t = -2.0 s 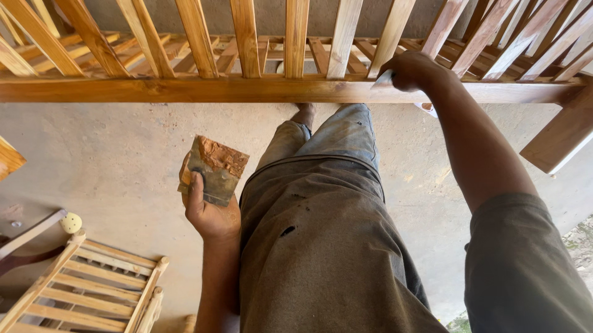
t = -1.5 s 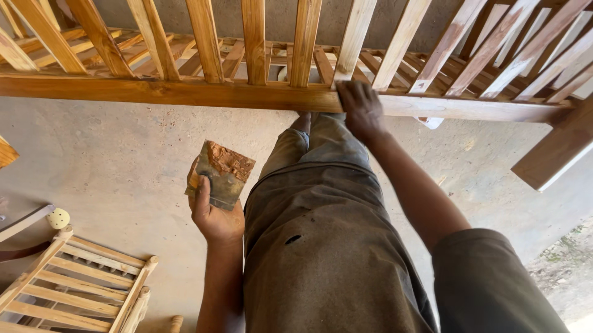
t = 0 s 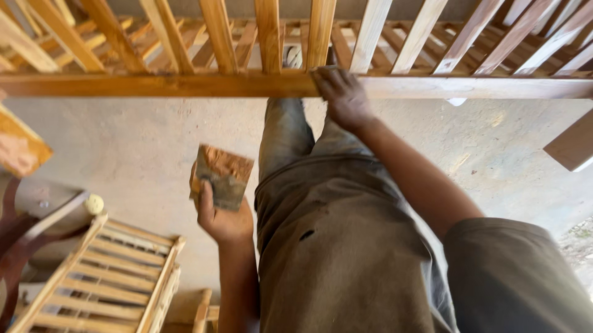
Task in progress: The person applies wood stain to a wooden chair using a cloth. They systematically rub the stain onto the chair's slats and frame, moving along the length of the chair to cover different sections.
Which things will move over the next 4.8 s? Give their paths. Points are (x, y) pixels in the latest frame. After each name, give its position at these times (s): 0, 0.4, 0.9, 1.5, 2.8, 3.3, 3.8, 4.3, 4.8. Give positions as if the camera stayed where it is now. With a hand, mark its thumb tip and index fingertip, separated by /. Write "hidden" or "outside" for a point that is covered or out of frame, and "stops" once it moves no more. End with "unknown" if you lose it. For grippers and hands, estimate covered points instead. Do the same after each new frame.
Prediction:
metal plate with brown wood filler: (222, 177) (171, 144) (143, 138) (153, 138) (158, 151) (141, 180) (54, 144) (104, 105) (153, 41)
small flat metal scraper: (321, 78) (326, 65) (340, 75) (295, 68) (282, 66) (251, 80) (262, 68) (280, 72) (191, 70)
left hand: (202, 183)/(198, 158) (147, 150)/(146, 122) (118, 142)/(124, 115) (127, 143)/(133, 116) (132, 157)/(134, 134) (117, 184)/(120, 161) (21, 150)/(29, 123) (71, 100)/(87, 76) (136, 15)/(155, 7)
right hand: (328, 89)/(316, 71) (339, 65)/(321, 63) (351, 73)/(338, 67) (304, 83)/(290, 68) (287, 73)/(272, 61) (257, 97)/(250, 82) (273, 75)/(259, 71) (286, 80)/(290, 60) (187, 83)/(178, 66)

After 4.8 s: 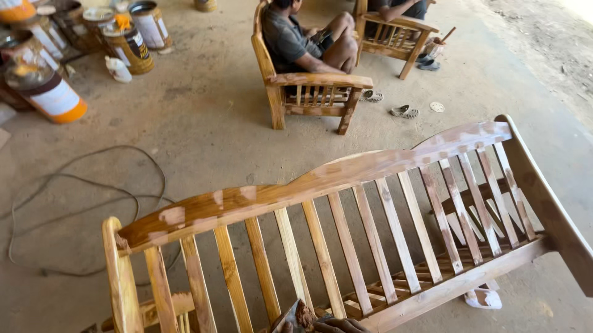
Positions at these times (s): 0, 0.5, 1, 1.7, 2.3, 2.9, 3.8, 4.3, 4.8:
metal plate with brown wood filler: (296, 318) (300, 315) (299, 320) outside outside outside outside outside outside
small flat metal scraper: (326, 325) (323, 326) (318, 327) (359, 329) (353, 314) (349, 314) (345, 326) (343, 312) (349, 325)
left hand: (292, 303)/(294, 299) (289, 312)/(289, 308) (292, 320)/(295, 308) outside outside outside outside outside outside
right hand: outside/(318, 325) (348, 318)/(338, 306) outside/(312, 329) outside/(350, 325) (360, 308)/(352, 311) (357, 312)/(347, 314) (355, 321)/(338, 325) (342, 311)/(340, 307) (345, 324)/(344, 323)

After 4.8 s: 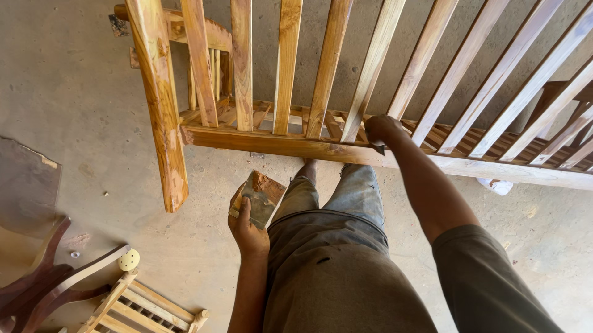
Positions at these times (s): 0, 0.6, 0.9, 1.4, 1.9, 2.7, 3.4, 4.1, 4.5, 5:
metal plate with brown wood filler: (259, 198) (259, 189) (258, 188) (254, 192) (248, 186) (212, 198) (184, 178) (187, 194) (181, 194) (178, 199)
small flat metal scraper: (377, 145) (345, 145) (348, 140) (344, 141) (361, 133) (313, 147) (326, 142) (289, 143) (297, 122) (291, 134)
left hand: (245, 199)/(246, 188) (244, 189)/(247, 176) (242, 188)/(243, 175) (239, 193)/(240, 179) (232, 186)/(233, 172) (195, 199)/(199, 183) (164, 178)/(173, 164) (169, 194)/(174, 179) (160, 195)/(169, 182) (157, 201)/(165, 185)
right hand: (375, 142)/(373, 141) (351, 152)/(339, 141) (360, 145)/(344, 139) (355, 144)/(341, 140) (365, 134)/(363, 122) (317, 157)/(308, 148) (333, 141)/(325, 138) (292, 154)/(286, 142) (304, 124)/(297, 119) (300, 131)/(290, 130)

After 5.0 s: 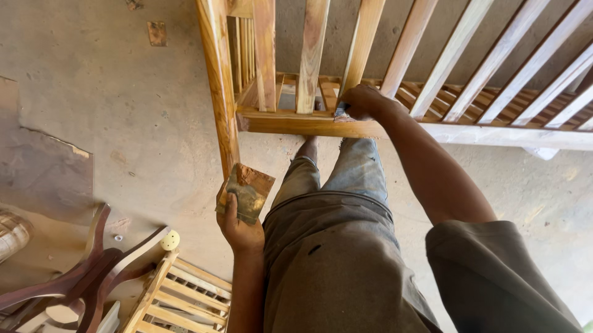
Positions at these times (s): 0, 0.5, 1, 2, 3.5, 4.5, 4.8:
metal plate with brown wood filler: (247, 192) (246, 190) (247, 204) (236, 205) (191, 212) (187, 213) (179, 218)
small flat metal scraper: (341, 111) (340, 112) (311, 103) (338, 96) (284, 108) (271, 99) (270, 104)
left hand: (230, 197)/(231, 178) (228, 194)/(231, 178) (230, 211)/(231, 196) (217, 212)/(218, 194) (171, 216)/(174, 198) (166, 219)/(171, 199) (158, 224)/(162, 206)
right hand: (351, 107)/(340, 107) (339, 121)/(334, 115) (321, 104)/(311, 102) (344, 98)/(341, 95) (285, 118)/(275, 110) (277, 99)/(273, 98) (276, 106)/(271, 107)

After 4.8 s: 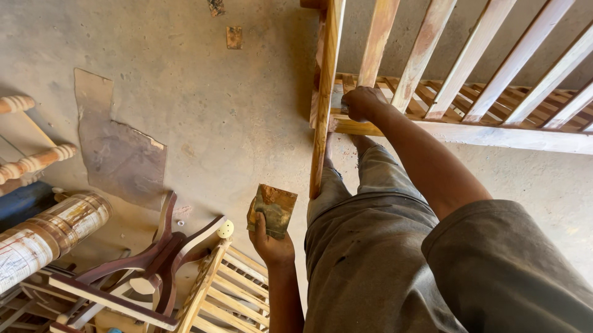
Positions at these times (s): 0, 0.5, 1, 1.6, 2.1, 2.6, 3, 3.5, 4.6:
metal plate with brown wood filler: (273, 210) (275, 199) (268, 197) (267, 202) (268, 194) (274, 188) (303, 168) (323, 160) (304, 199)
small flat metal scraper: (346, 105) (371, 105) (368, 111) (360, 110) (375, 106) (354, 113) (395, 138) (348, 173) (450, 81)
left hand: (257, 215)/(257, 198) (258, 202)/(258, 184) (250, 199)/(252, 183) (249, 207)/(248, 190) (250, 198)/(250, 180) (259, 190)/(259, 173) (288, 165)/(294, 150) (316, 165)/(323, 153) (287, 203)/(287, 188)
right hand: (352, 108)/(346, 108) (375, 107)/(369, 103) (371, 117)/(364, 113) (371, 113)/(366, 112) (377, 108)/(374, 103) (359, 116)/(349, 110) (404, 133)/(399, 122) (350, 176)/(331, 176) (455, 81)/(441, 70)

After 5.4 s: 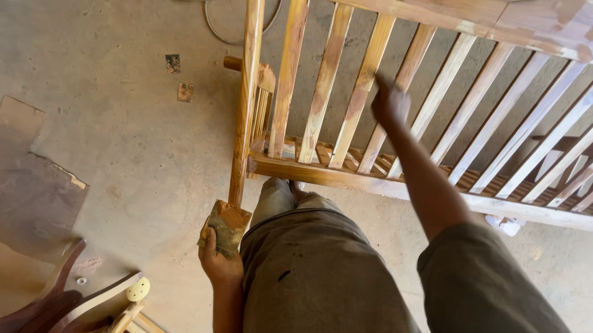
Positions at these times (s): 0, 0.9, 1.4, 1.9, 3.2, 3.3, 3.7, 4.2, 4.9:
metal plate with brown wood filler: (226, 228) (216, 242) (222, 207) (259, 241) (292, 231) (288, 236) (281, 226) (276, 235) (277, 232)
small flat metal scraper: (381, 80) (369, 76) (400, 142) (401, 94) (413, 62) (397, 96) (408, 108) (398, 146) (388, 104)
left hand: (206, 231)/(213, 217) (197, 248)/(203, 234) (203, 204)/(207, 193) (240, 246)/(245, 234) (282, 233)/(280, 223) (271, 243)/(272, 229) (264, 231)/(265, 217) (261, 244)/(262, 227) (259, 235)/(258, 222)
right hand: (385, 86)/(375, 70) (378, 91)/(359, 64) (403, 150)/(395, 134) (398, 109)/(390, 84) (411, 77)/(398, 56) (399, 111)/(388, 89) (409, 109)/(400, 99) (397, 151)/(392, 131) (397, 118)/(382, 99)

